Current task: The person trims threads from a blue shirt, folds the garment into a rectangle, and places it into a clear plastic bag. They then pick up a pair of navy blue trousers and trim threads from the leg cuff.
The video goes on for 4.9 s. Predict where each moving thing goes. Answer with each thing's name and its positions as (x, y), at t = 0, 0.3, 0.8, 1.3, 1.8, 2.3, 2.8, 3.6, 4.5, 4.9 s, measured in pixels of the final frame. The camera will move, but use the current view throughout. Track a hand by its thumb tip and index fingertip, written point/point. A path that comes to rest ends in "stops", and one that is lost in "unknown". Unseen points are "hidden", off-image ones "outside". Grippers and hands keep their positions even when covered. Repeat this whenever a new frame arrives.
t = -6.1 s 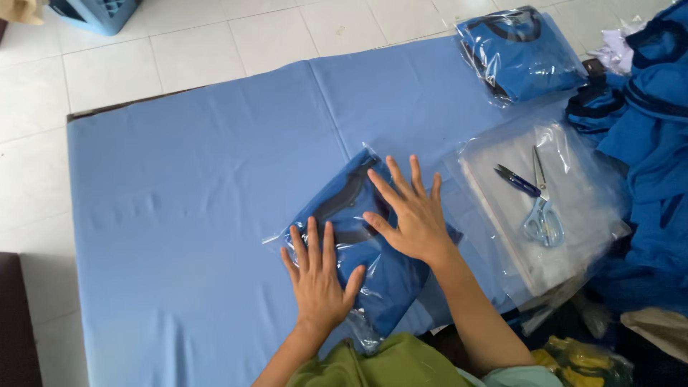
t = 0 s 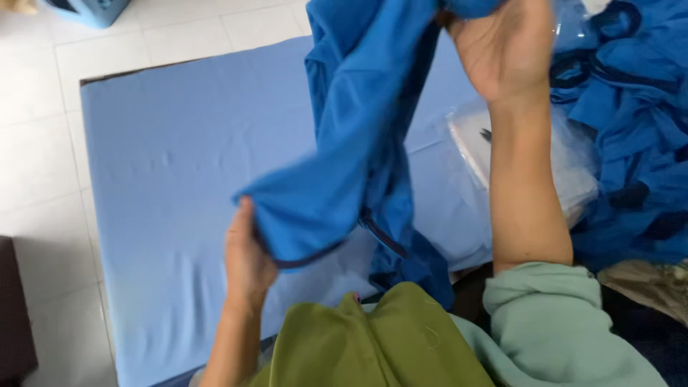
blue long-sleeved shirt with navy trim: (360, 129) (314, 141) (330, 136) (345, 141) (342, 157) (319, 175) (319, 179) (314, 178) stops
left hand: (249, 202)/(269, 199) (133, 277)/(103, 274) (138, 222)/(145, 220) (282, 216)/(274, 188) (151, 207)/(161, 214) (232, 235)/(222, 227) (285, 251)/(288, 234) (306, 221)/(304, 216) (302, 217)/(304, 223) (285, 218)/(290, 221)
right hand: outside (382, 208)/(391, 179) (499, 175)/(481, 167) (425, 196)/(433, 165) (423, 203)/(428, 199) (387, 208)/(388, 217) (395, 190)/(392, 207) (351, 209)/(356, 206) (441, 169)/(444, 168) (500, 151)/(502, 145)

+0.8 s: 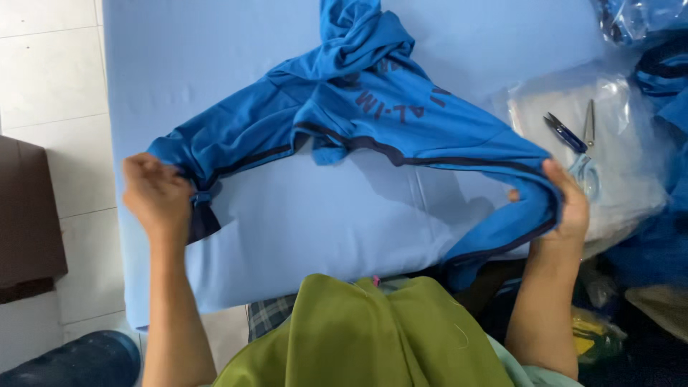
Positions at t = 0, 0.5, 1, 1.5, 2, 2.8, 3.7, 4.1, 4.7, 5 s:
blue long-sleeved shirt with navy trim: (365, 102) (383, 111) (379, 132) (348, 147) (347, 150) (342, 147) (344, 140) (339, 142) stops
dark blue thread snips: (565, 133) (565, 133) (565, 133) (565, 133) (565, 133) (565, 133) (565, 133) (554, 133) (385, 183) (386, 182)
left hand: (151, 171)/(159, 171) (302, 186)/(297, 154) (159, 165)/(172, 172) (246, 202)/(236, 192) (301, 224)/(306, 207) (327, 195)/(325, 189) (323, 189)/(324, 195) (304, 188)/(310, 192) (355, 187)/(349, 191) (337, 183)/(338, 191)
right hand: (554, 174)/(534, 161) (463, 186)/(479, 150) (463, 197)/(469, 193) (419, 194)/(418, 206) (430, 173)/(423, 193) (376, 187)/(383, 184) (486, 157)/(491, 156) (555, 142)/(560, 135) (394, 179)/(385, 185) (394, 179)/(384, 186)

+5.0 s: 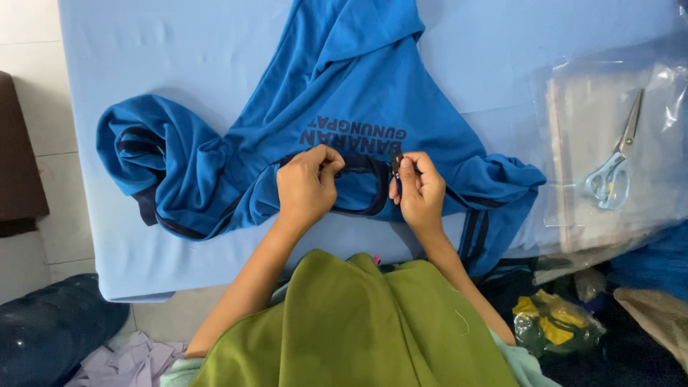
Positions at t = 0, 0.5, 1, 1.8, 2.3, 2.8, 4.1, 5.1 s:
blue long-sleeved shirt with navy trim: (344, 116) (349, 114) (346, 111) (336, 114) (343, 113) (344, 112) (340, 115) (421, 94)
dark blue thread snips: (397, 169) (364, 178) (375, 169) (429, 155) (367, 192) (327, 180) (332, 184) (321, 156)
left hand: (340, 163)/(339, 173) (346, 169)/(345, 181) (347, 171)/(344, 185) (161, 317)/(170, 308) (254, 214)/(245, 211) (240, 207)/(239, 204) unknown
right hand: (406, 166)/(393, 172) (363, 186)/(367, 182) (370, 171)/(370, 172) (416, 155)/(409, 163) (341, 187)/(348, 188) (304, 201)/(321, 200) (308, 204)/(327, 197) (307, 156)/(300, 147)

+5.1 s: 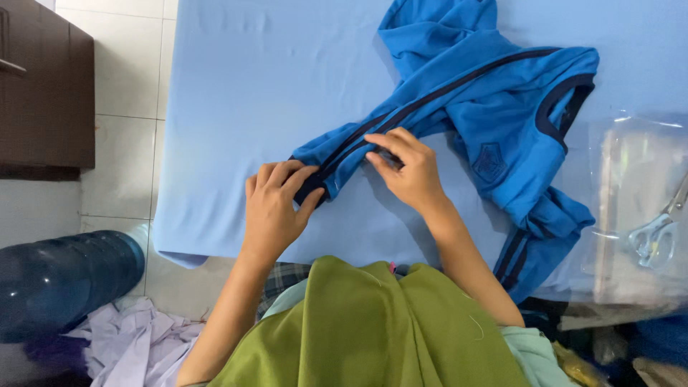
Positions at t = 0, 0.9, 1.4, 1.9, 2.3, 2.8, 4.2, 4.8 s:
blue long-sleeved shirt with navy trim: (495, 118) (505, 105) (490, 108) (480, 88) (478, 82) (483, 85) (463, 86) (470, 84)
dark blue thread snips: (389, 158) (405, 162) (570, 238) (588, 105) (486, 199) (469, 208) (472, 208) (461, 221)
left hand: (318, 195)/(316, 180) (187, 201)/(170, 214) (312, 227)/(290, 185) (260, 128)/(235, 95) (372, 208)/(374, 200) (429, 230)/(433, 194) (390, 180)/(393, 198) (394, 178)/(402, 190)
right hand: (374, 156)/(370, 146) (387, 169)/(389, 152) (550, 235)/(563, 244) (631, 66)/(614, 64) (451, 215)/(473, 175) (438, 210)/(449, 204) (467, 196)/(456, 212) (421, 233)/(442, 184)

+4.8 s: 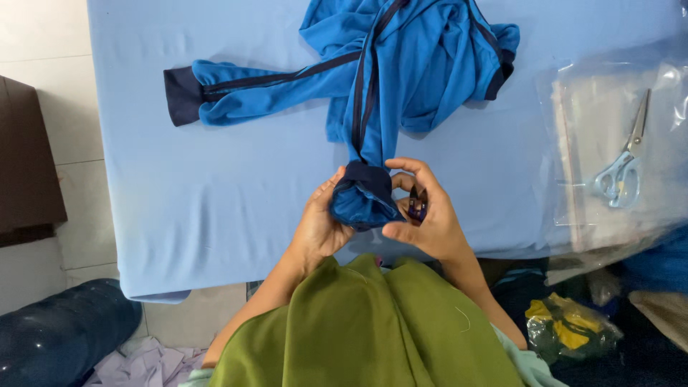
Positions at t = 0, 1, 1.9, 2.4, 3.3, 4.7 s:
dark blue thread snips: (416, 204) (396, 229) (379, 218) (373, 224) (349, 219) (389, 224)
left hand: (343, 174)/(352, 185) (339, 183)/(356, 191) (351, 210)/(350, 207) (329, 220)/(331, 220) (330, 222)/(332, 224) (297, 223)/(307, 229)
right hand: (379, 224)/(392, 170) (363, 220)/(356, 206) (360, 208)/(359, 214) (355, 228)/(356, 225) (345, 232)/(360, 236) (361, 224)/(381, 238)

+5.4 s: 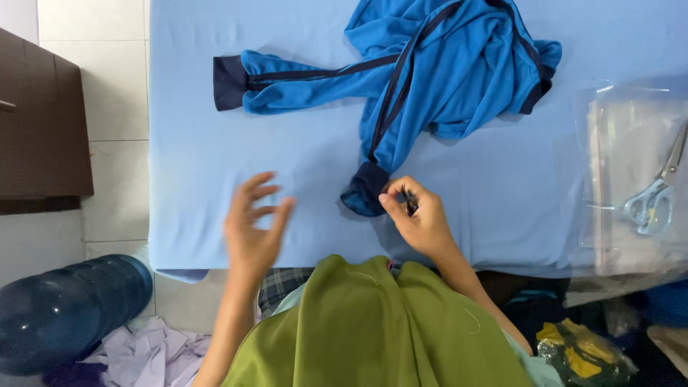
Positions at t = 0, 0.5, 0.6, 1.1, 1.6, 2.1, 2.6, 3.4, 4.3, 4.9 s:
blue long-sleeved shirt with navy trim: (435, 75) (447, 72) (450, 72) (462, 69) (467, 60) (452, 66) (454, 69) (449, 69) (449, 80) (448, 79)
dark blue thread snips: (410, 202) (428, 208) (440, 212) (428, 242) (523, 226) (545, 214) (393, 197) (399, 187) (414, 178) (405, 175)
left hand: (284, 209)/(264, 185) (380, 219)/(375, 212) (378, 236)/(369, 217) (331, 226)/(341, 193) (405, 228)/(379, 230) (236, 106)/(230, 106) (358, 224)/(350, 218) (364, 216)/(355, 197) (333, 180)/(345, 193) (339, 193)/(360, 181)
right hand: (385, 203)/(390, 202) (391, 225)/(406, 220) (401, 230)/(418, 226) (395, 272)/(430, 257) (522, 209)/(516, 234) (507, 202)/(511, 201) (358, 204)/(368, 191) (362, 205)/(373, 203) (394, 170)/(391, 188) (395, 177)/(395, 196)

